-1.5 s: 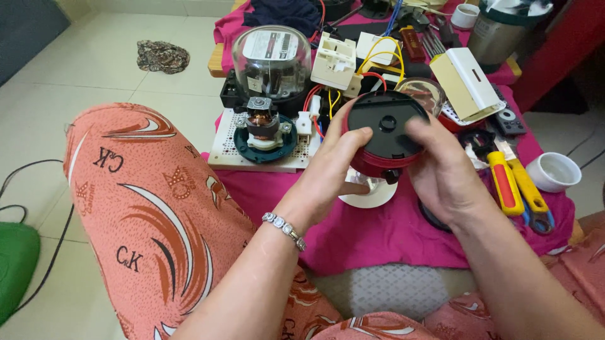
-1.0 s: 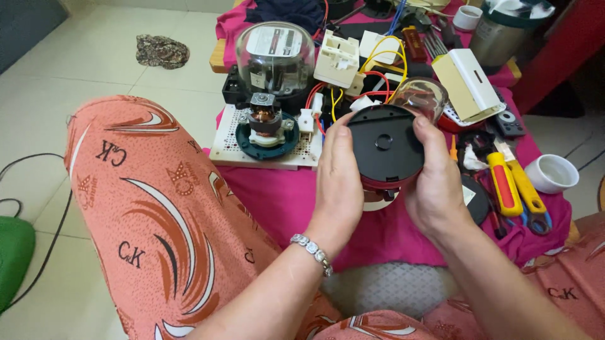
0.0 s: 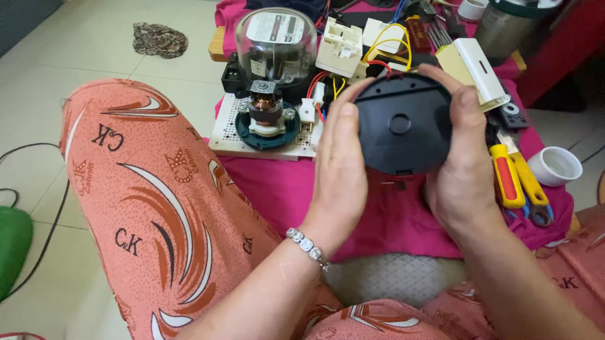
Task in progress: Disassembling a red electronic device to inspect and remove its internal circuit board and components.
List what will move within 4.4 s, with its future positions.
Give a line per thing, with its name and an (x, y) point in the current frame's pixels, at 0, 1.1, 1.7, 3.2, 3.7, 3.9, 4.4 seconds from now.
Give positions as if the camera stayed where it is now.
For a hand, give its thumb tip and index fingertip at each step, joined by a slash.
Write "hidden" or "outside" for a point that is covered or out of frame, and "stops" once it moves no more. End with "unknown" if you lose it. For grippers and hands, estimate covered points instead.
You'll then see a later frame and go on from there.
red LED lantern: (400, 127) (375, 106) (376, 107) (332, 92) (334, 94) (336, 96) (380, 99)
left hand: (345, 109)/(373, 83) (359, 99)/(371, 66) (348, 90)/(362, 67) (260, 88)/(309, 78) (271, 82)/(304, 58) (274, 83)/(305, 59) (331, 92)/(337, 57)
right hand: (473, 92)/(420, 68) (383, 157)/(392, 105) (380, 149)/(391, 101) (381, 89)/(361, 62) (365, 105)/(370, 67) (369, 104)/(362, 71) (446, 73)/(410, 102)

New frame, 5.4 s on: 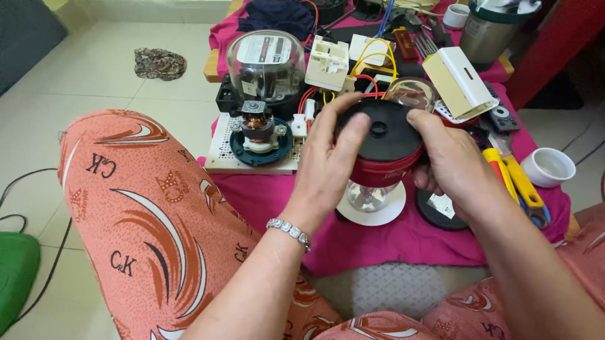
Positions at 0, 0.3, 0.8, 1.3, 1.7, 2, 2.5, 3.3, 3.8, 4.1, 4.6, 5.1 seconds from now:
red LED lantern: (378, 161) (369, 165) (364, 157) (346, 136) (368, 147) (368, 148) (372, 148) (364, 164) (364, 169) (365, 168) (357, 167) (362, 161)
left hand: (359, 122)/(359, 99) (351, 108)/(357, 127) (325, 110)/(351, 113) (292, 111)/(323, 100) (322, 121)/(354, 102) (330, 116)/(353, 104) (331, 115)/(353, 105) (345, 116)/(365, 116) (346, 118)/(361, 125) (347, 112)/(362, 121) (341, 105)/(354, 119) (331, 91)/(354, 96)
right hand: (421, 112)/(403, 153) (410, 118)/(399, 153) (411, 101)/(397, 138) (405, 124)/(369, 131) (407, 142)/(380, 154) (403, 143)/(378, 140) (411, 138)/(388, 155) (404, 132)/(371, 177) (403, 132)/(378, 183) (414, 118)/(391, 137) (379, 114)/(364, 119) (388, 107)/(376, 113)

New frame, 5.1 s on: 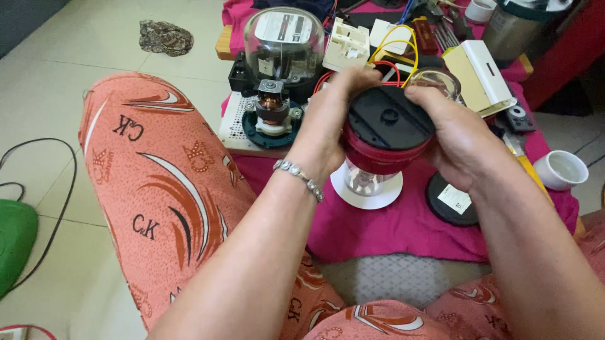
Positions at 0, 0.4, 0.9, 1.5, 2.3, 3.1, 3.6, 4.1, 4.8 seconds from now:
round black base cover with label: (454, 198) (454, 198) (454, 198) (454, 198) (454, 198) (454, 198) (454, 198) (471, 189) (413, 76)
left hand: (360, 71)/(381, 79) (360, 108)/(354, 91) (343, 95)/(376, 91) (356, 99)/(381, 82) (349, 93)/(385, 82) (366, 106)/(373, 78) (347, 102)/(364, 81) (350, 101)/(366, 80) (351, 101)/(368, 87)
right hand: (414, 93)/(399, 99) (434, 93)/(412, 98) (434, 125)/(404, 119) (436, 123)/(409, 109) (423, 131)/(401, 114) (467, 111)/(438, 112) (420, 219)/(445, 157) (438, 206)/(459, 159) (390, 120)/(400, 61)

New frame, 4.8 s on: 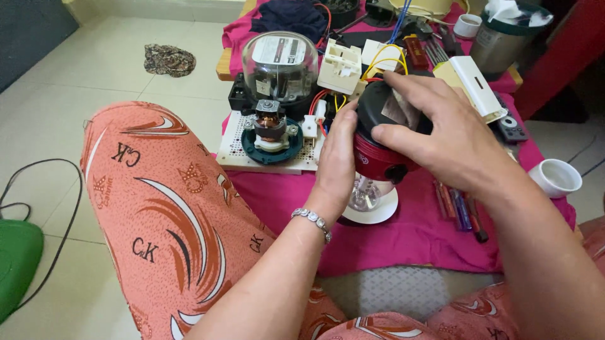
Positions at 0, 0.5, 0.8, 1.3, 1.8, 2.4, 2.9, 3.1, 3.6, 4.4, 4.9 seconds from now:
red LED lantern: (376, 165) (370, 168) (371, 167) (372, 172) (373, 169) (372, 174) (373, 170) (373, 170) (371, 175) (416, 143) (448, 96)
round black base cover with label: (394, 110) (358, 123) (349, 131) (349, 134) (348, 135) (346, 134) (343, 133) (337, 136) (339, 141) (450, 117) (497, 155)
left hand: (346, 117)/(362, 102) (331, 118)/(360, 106) (332, 117)/(359, 106) (334, 117)/(364, 107) (336, 117)/(363, 106) (335, 120)/(362, 106) (333, 117)/(366, 104) (332, 118)/(365, 106) (334, 119)/(367, 108) (340, 105)/(356, 86) (406, 166)/(389, 139)
right hand: (385, 135)/(392, 78) (363, 143)/(375, 91) (382, 161)/(377, 93) (366, 155)/(389, 93) (383, 156)/(395, 93) (365, 159)/(393, 94) (381, 153)/(399, 86) (395, 162)/(392, 89) (382, 171)/(387, 95) (461, 130)/(467, 87) (532, 110)/(488, 95)

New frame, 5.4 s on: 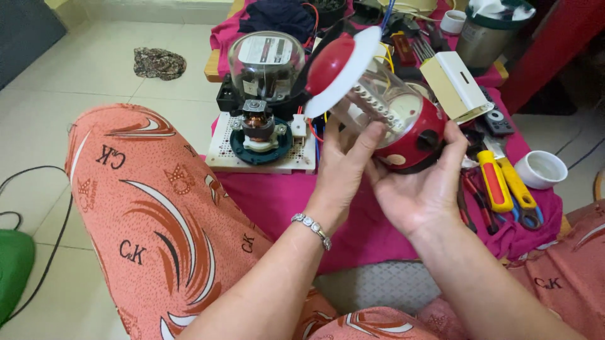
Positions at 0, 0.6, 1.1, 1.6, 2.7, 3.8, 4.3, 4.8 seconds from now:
red LED lantern: (378, 104) (344, 118) (345, 118) (337, 116) (341, 116) (343, 124) (346, 121) (348, 120)
round black base cover with label: (423, 159) (400, 146) (402, 144) (394, 144) (390, 165) (386, 180) (388, 178) (409, 135)
left hand: (378, 132)/(357, 101) (330, 111)/(343, 107) (341, 93)/(322, 102) (342, 93)/(318, 108) (343, 115)/(333, 107) (358, 122)/(329, 112) (349, 118)/(333, 101) (358, 81)/(330, 117)
right hand: (448, 123)/(408, 105) (371, 148)/(412, 99) (375, 150)/(416, 93) (374, 151)/(410, 100) (419, 127)/(376, 119) (412, 132)/(362, 127) (417, 129)/(364, 135) (385, 129)/(421, 89)

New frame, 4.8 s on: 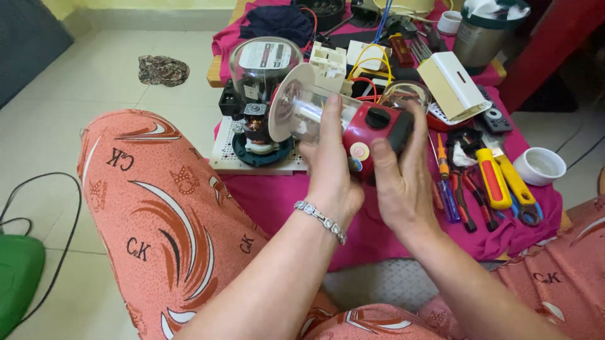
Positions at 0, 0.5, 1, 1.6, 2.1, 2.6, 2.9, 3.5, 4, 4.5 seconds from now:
red LED lantern: (340, 123) (349, 122) (338, 124) (326, 129) (326, 126) (328, 126) (327, 129) (336, 127) (335, 126) (334, 120)
round black base cover with label: (399, 135) (407, 136) (392, 141) (381, 140) (380, 138) (384, 141) (379, 161) (390, 161) (388, 157) (391, 145)
left hand: (346, 85)/(325, 120) (338, 98)/(359, 104) (336, 103)/(321, 116) (315, 104)/(321, 127) (318, 105)/(313, 129) (327, 108)/(315, 128) (344, 103)/(306, 132) (359, 104)/(308, 126) (355, 100)/(309, 128) (339, 100)/(320, 121)
right hand: (374, 130)/(409, 91) (366, 166)/(423, 89) (392, 143)/(390, 112) (364, 179)/(394, 102) (367, 176)/(393, 100) (376, 159)/(392, 107) (388, 131)/(380, 130) (409, 114)/(376, 134) (399, 120)/(386, 124) (389, 132)/(398, 100)

